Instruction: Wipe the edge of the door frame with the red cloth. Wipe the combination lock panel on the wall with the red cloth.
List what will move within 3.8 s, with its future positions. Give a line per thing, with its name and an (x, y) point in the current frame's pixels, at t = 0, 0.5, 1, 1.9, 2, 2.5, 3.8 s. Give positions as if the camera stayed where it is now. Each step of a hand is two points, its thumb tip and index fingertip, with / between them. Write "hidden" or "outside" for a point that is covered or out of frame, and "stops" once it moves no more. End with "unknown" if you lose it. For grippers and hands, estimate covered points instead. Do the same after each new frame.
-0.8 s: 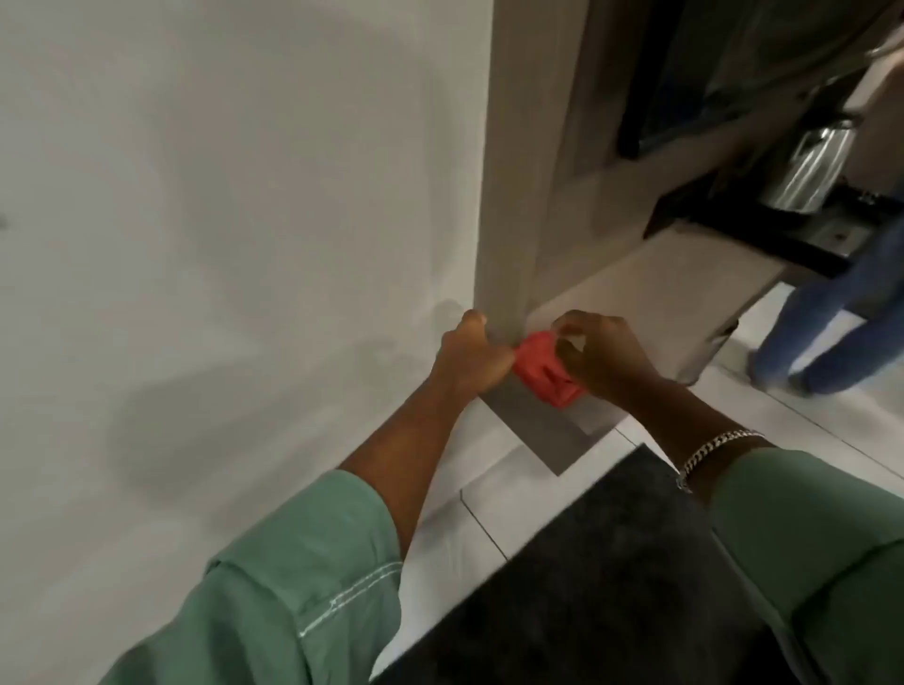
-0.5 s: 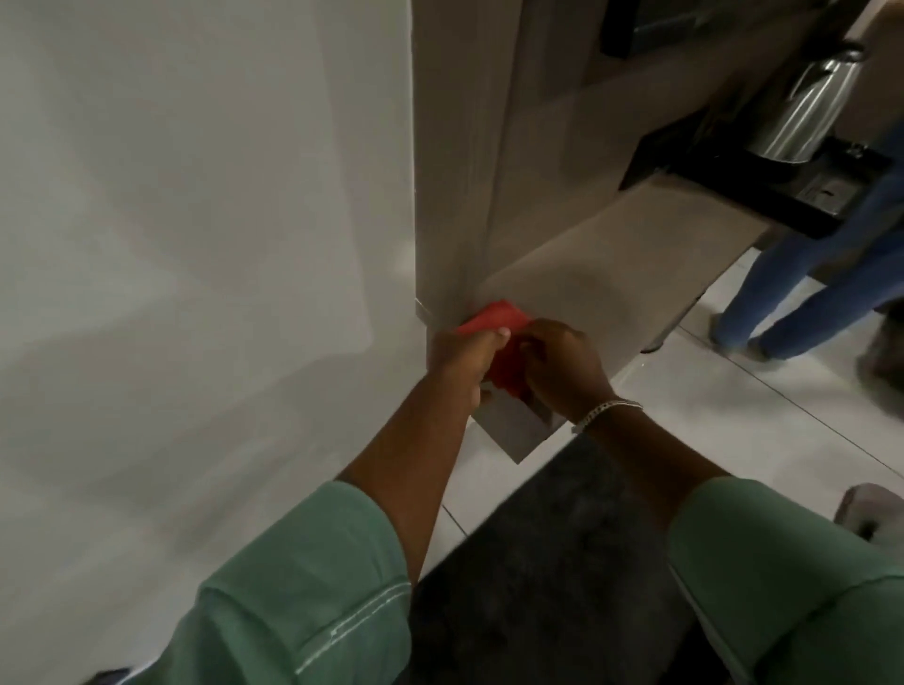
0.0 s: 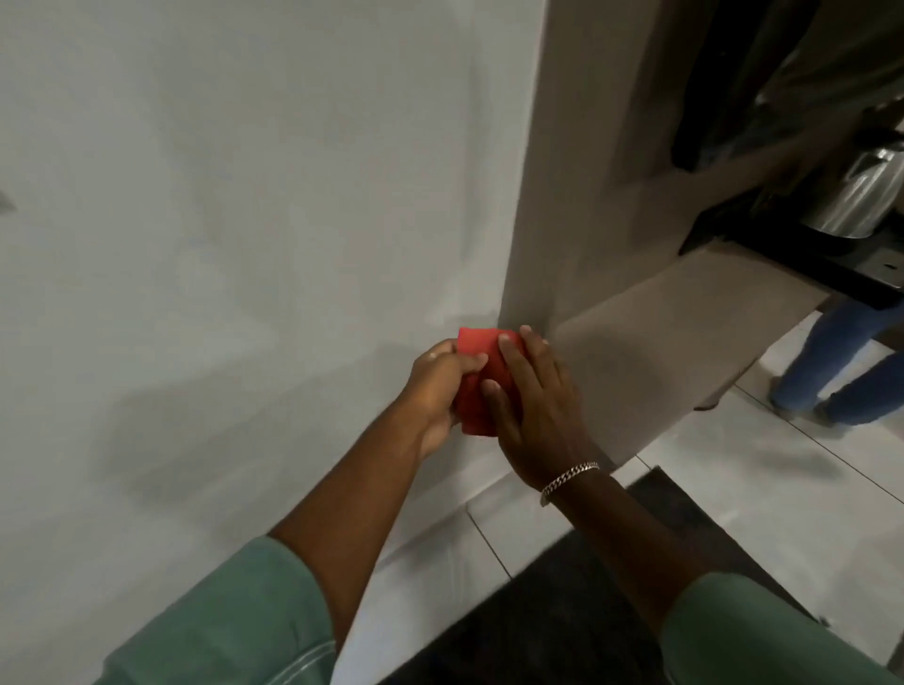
red cloth: (487, 379) outside hidden hidden hidden hidden hidden
left hand: (483, 359)/(488, 347) outside unknown
right hand: (490, 380)/(506, 338) outside unknown

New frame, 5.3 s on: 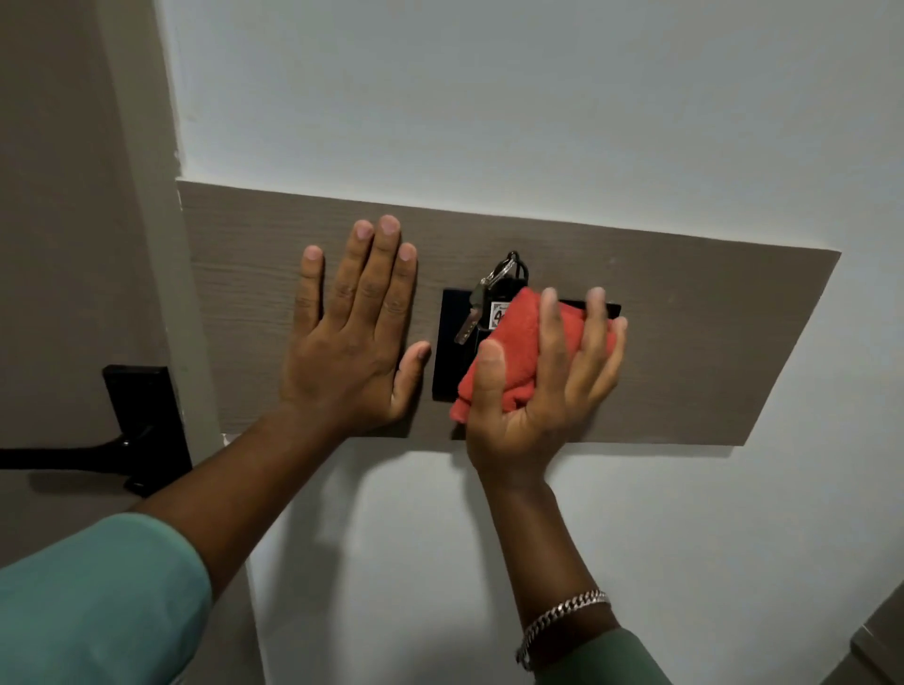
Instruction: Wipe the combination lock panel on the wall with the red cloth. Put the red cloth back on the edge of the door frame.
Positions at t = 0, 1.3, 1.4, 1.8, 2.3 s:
red cloth: (528, 353) (562, 372) (575, 378) (794, 553) outside
left hand: (420, 331)/(397, 238) (557, 383)/(501, 364) (590, 402)/(541, 384) (803, 557)/(799, 529) outside
right hand: (499, 351)/(546, 307) (554, 386)/(571, 311) (587, 400)/(608, 323) (837, 540)/(833, 512) outside

